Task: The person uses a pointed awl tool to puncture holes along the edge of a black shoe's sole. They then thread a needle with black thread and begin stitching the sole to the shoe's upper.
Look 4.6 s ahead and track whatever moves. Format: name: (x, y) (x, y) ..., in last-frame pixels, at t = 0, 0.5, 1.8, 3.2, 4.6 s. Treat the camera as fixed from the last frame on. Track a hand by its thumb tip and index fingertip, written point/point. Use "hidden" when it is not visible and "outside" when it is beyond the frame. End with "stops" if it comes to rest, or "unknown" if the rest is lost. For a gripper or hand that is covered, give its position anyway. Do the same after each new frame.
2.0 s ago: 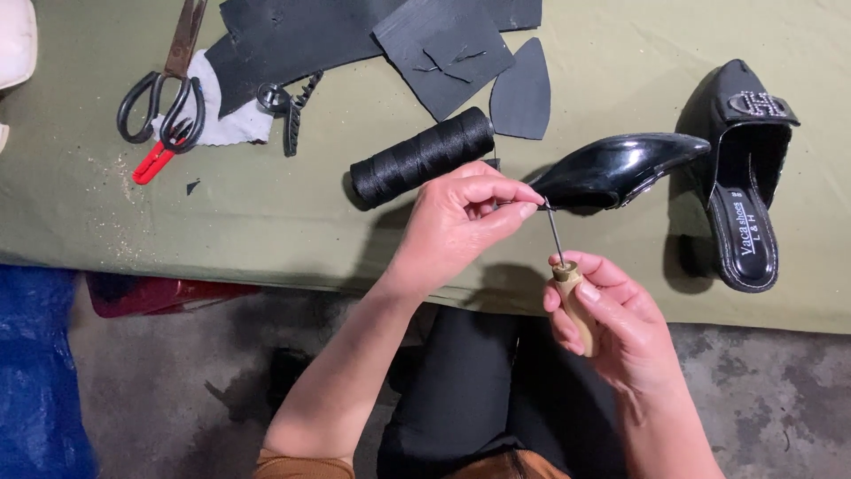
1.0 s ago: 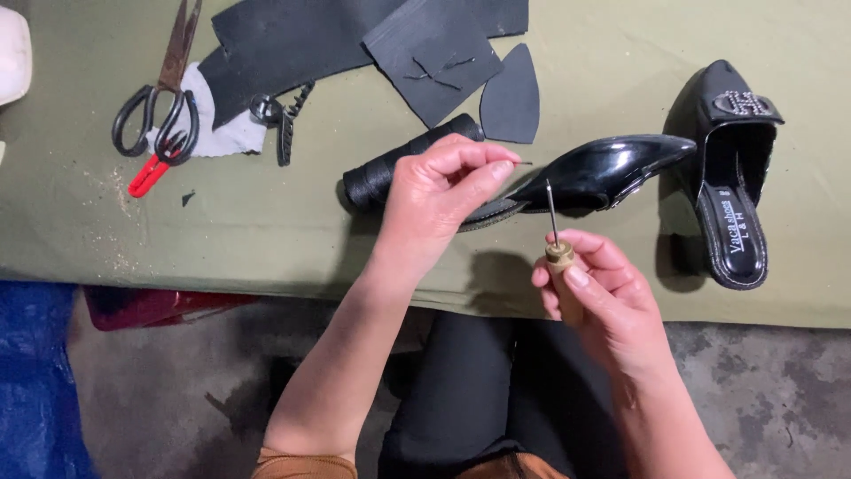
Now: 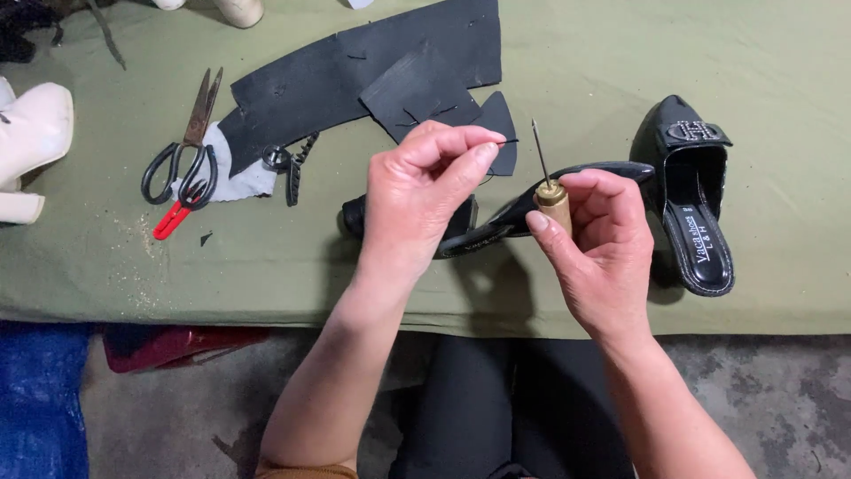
wooden-handled awl: (551, 197) (519, 220) (519, 232) (518, 247) (529, 278)
strand of black thread: (508, 141) (498, 160) (488, 177) (497, 192) (495, 186)
left hand: (489, 149)/(499, 150) (483, 170)/(489, 165) (479, 184)/(488, 179) (487, 194)/(495, 192) (482, 208)/(486, 200)
right hand: (533, 217)/(565, 185) (506, 242)/(528, 209) (513, 256)/(525, 218) (509, 258)/(523, 197) (528, 285)/(518, 254)

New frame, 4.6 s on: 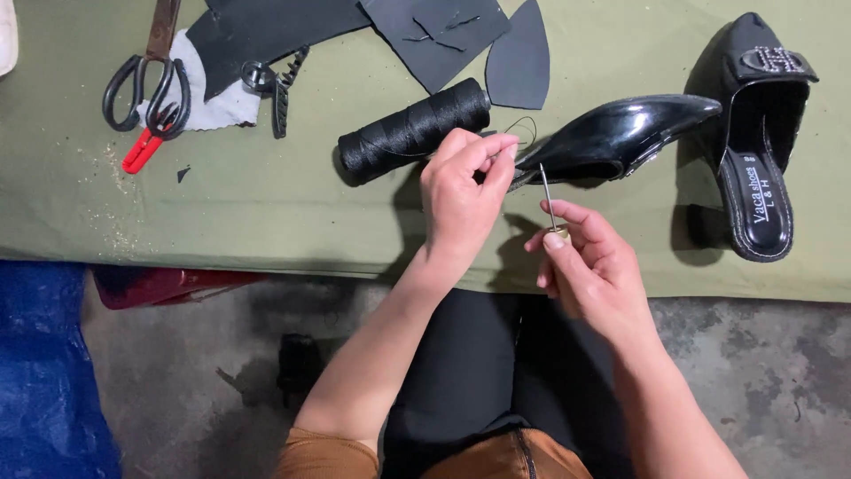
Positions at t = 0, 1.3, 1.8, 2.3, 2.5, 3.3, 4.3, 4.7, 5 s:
wooden-handled awl: (556, 236) (545, 233) (543, 217) (539, 209) (541, 210) (542, 211) (542, 215) stops
glossy black heeled mule shoe: (592, 144) (587, 142) (584, 139) (577, 140) (580, 138) (589, 139) (588, 141) (585, 145) (570, 135)
left hand: (507, 149)/(514, 139) (509, 146)/(512, 146) (507, 151)/(509, 146) (504, 151)/(507, 146) (503, 149)/(506, 143) (510, 156)/(510, 154) (514, 160)/(515, 155) stops
right hand: (554, 243)/(545, 207) (540, 235)/(532, 207) (535, 225)/(538, 195) (533, 211)/(523, 181) (537, 214)/(526, 181) (535, 218)/(528, 182) (531, 220)/(530, 185) (552, 205)/(573, 182) (539, 163)/(550, 141)

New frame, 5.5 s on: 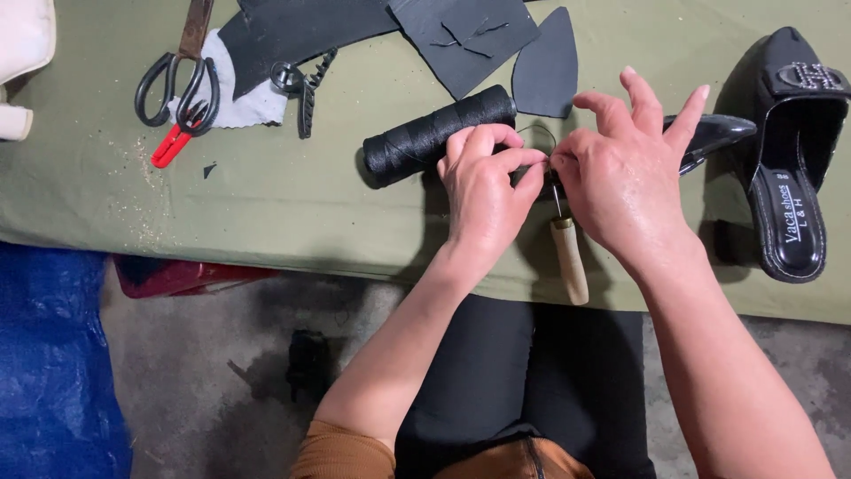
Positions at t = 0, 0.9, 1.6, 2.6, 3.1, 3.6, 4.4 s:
glossy black heeled mule shoe: (698, 134) (701, 135) (709, 135) (706, 130) (712, 136) (597, 192) (622, 166)
left hand: (536, 165)/(542, 160) (539, 164)/(541, 157) (539, 165)/(543, 159) (539, 161)/(541, 155) (540, 168)/(543, 162) (540, 179)/(542, 184) (540, 181)/(543, 184)
right hand: (566, 153)/(568, 163) (550, 156)/(562, 160) (556, 166)/(564, 161) (558, 149)/(561, 157) (549, 162)/(554, 160) (557, 171)/(567, 172) (619, 208)/(631, 207)

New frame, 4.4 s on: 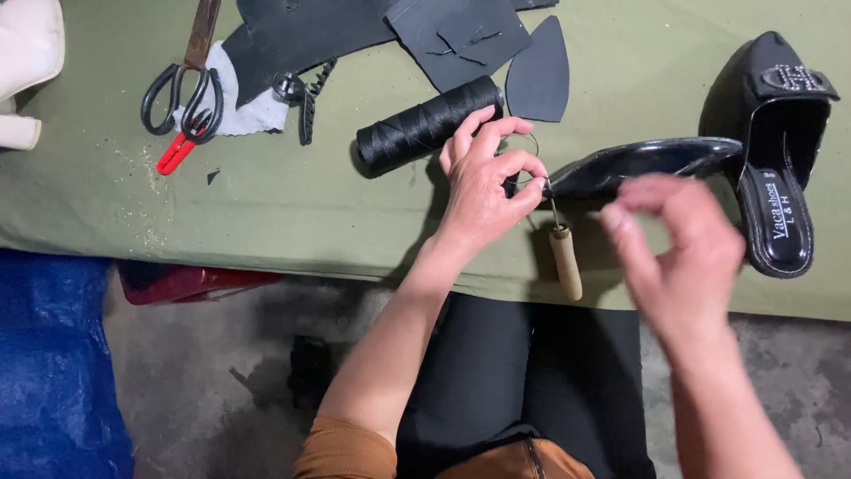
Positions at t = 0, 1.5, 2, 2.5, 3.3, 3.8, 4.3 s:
wooden-handled awl: (560, 236) (560, 212) (557, 208) (552, 202) (553, 201) (548, 199) (546, 196)
left hand: (533, 182)/(536, 185) (536, 182)/(536, 184) (529, 170)/(528, 175) (528, 169)/(530, 174) (528, 170)/(529, 165) stops
right hand: (608, 206)/(620, 204) (560, 211)/(575, 184) (556, 209)/(569, 177) (554, 201)/(569, 170) (550, 197)/(547, 170) (551, 200)/(561, 181) (546, 197)/(561, 176)

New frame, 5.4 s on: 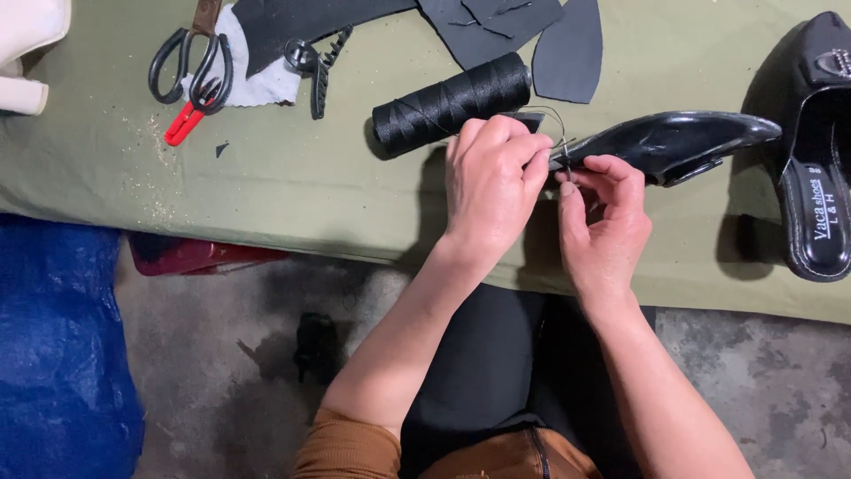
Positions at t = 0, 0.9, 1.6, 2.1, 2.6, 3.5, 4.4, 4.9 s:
wooden-handled awl: (570, 181) (571, 181) (571, 179) (571, 176) (569, 173) (570, 174) (575, 167) (574, 201)
left hand: (546, 150)/(543, 147) (549, 151)/(552, 146) (546, 154)/(556, 149) (543, 156)/(558, 153) (545, 158)/(558, 151) (555, 160)/(557, 153) (548, 160)/(554, 160) (546, 151)/(550, 149)
right hand: (569, 185)/(589, 163) (566, 185)/(589, 166) (567, 180)/(589, 164) (568, 177)/(589, 160) (568, 176)/(590, 158) (569, 179)/(583, 171) (614, 184)/(611, 215) (597, 210)/(609, 233)

